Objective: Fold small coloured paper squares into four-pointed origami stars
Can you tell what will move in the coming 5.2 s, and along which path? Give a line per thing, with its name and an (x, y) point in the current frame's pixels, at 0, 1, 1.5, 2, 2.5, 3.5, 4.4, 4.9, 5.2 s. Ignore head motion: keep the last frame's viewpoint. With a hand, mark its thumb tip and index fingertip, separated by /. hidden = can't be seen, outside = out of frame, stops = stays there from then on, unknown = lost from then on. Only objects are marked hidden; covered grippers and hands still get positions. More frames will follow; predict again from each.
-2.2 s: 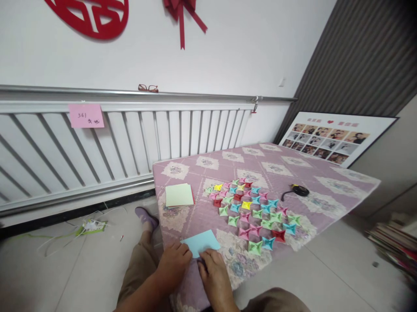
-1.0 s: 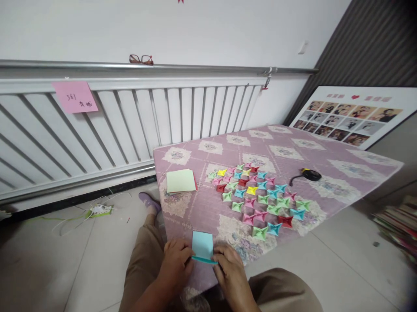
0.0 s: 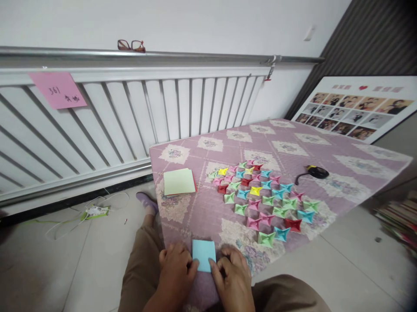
left hand: (193, 258)/(190, 267) (193, 257)/(190, 265) (193, 256)/(191, 264) (193, 256)/(190, 265) (201, 266)/(204, 263) (191, 282)/(195, 273) (189, 279)/(194, 273) (179, 272)/(187, 269) (183, 279)/(192, 267)
right hand: (213, 261)/(217, 268) (213, 257)/(217, 267) (213, 257)/(217, 267) (213, 257)/(217, 267) (214, 257)/(217, 263) (209, 288)/(204, 270) (212, 260)/(215, 258) (218, 261)/(219, 268) (213, 278)/(210, 281)

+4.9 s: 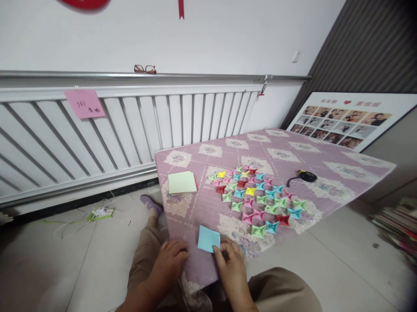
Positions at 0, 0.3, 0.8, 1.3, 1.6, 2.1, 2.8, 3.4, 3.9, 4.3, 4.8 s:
light blue paper square: (209, 240) (209, 245) (204, 258) (204, 246) (204, 246) (204, 242) stops
left hand: (182, 256)/(189, 255) (187, 256)/(194, 246) (190, 267)/(196, 272) (187, 254)/(196, 257) (184, 259)/(193, 257) (184, 247)/(186, 248) (187, 241)/(183, 242) (189, 240)/(183, 240) (189, 241)/(184, 238) (188, 240)/(183, 239) (195, 249)/(200, 244)
right hand: (216, 245)/(217, 252) (212, 257)/(209, 261) (209, 274)/(207, 266) (203, 264)/(199, 262) (200, 265)/(198, 257) (205, 254)/(205, 261) (205, 249)/(207, 257) stops

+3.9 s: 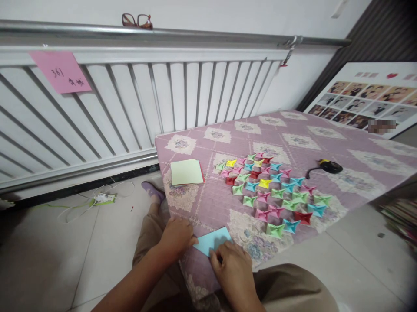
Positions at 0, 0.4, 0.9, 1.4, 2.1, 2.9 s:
left hand: (196, 239)/(190, 235) (195, 238)/(189, 235) (204, 251)/(209, 245) (201, 249)/(209, 244) (197, 245)/(205, 239) (185, 239)/(198, 226)
right hand: (214, 250)/(217, 260) (214, 249)/(217, 259) (215, 252)/(217, 259) (210, 263)/(205, 256) (202, 271)/(202, 254) (220, 272)/(214, 264)

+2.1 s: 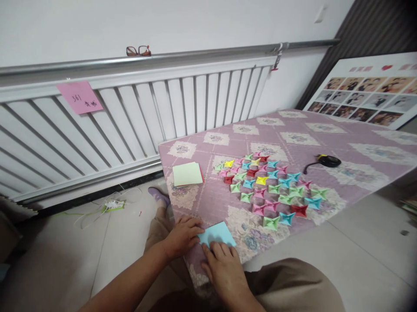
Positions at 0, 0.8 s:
left hand: (198, 239)/(205, 233) (186, 233)/(198, 222)
right hand: (203, 262)/(202, 246) (219, 261)/(213, 254)

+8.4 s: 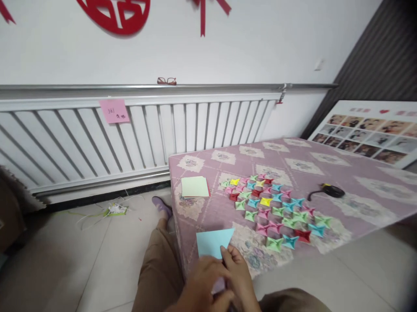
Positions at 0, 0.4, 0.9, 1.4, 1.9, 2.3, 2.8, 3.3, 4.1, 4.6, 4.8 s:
light blue paper square: (214, 244) (215, 246) (216, 253) (216, 253) (217, 250) stops
left hand: (222, 286)/(224, 272) (199, 255)/(209, 252) (209, 259)/(212, 259) (205, 261)/(211, 261) (199, 252)/(205, 251) (204, 247)/(202, 250) (205, 245)/(201, 248) (205, 245)/(201, 247) stops
right hand: (220, 245)/(221, 251) (218, 245)/(221, 242) (223, 257)/(225, 241) (221, 262)/(217, 262) (220, 268)/(217, 267) (220, 265)/(219, 268) (220, 261)/(221, 268) (219, 260)/(222, 268) (219, 257)/(222, 264) (221, 260)/(220, 263) (218, 262)/(214, 261)

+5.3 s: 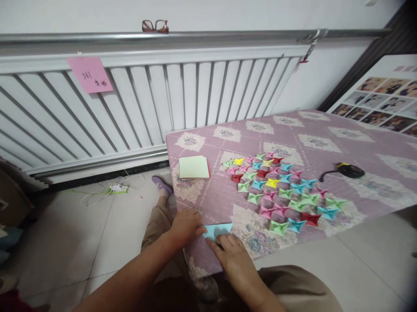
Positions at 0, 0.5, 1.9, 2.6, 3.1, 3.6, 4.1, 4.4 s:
left hand: (204, 230)/(198, 225) (199, 229)/(201, 228) (196, 242)/(199, 229) (222, 277)/(222, 246) (219, 263)/(223, 248) (212, 260)/(222, 248) (217, 275)/(220, 248) (206, 266)/(206, 232)
right hand: (217, 249)/(207, 239) (217, 248)/(207, 238) (227, 261)/(215, 251) (230, 261)/(220, 251) (216, 256)/(212, 227) (228, 249)/(227, 225) (222, 244)/(214, 236) (216, 247)/(212, 237)

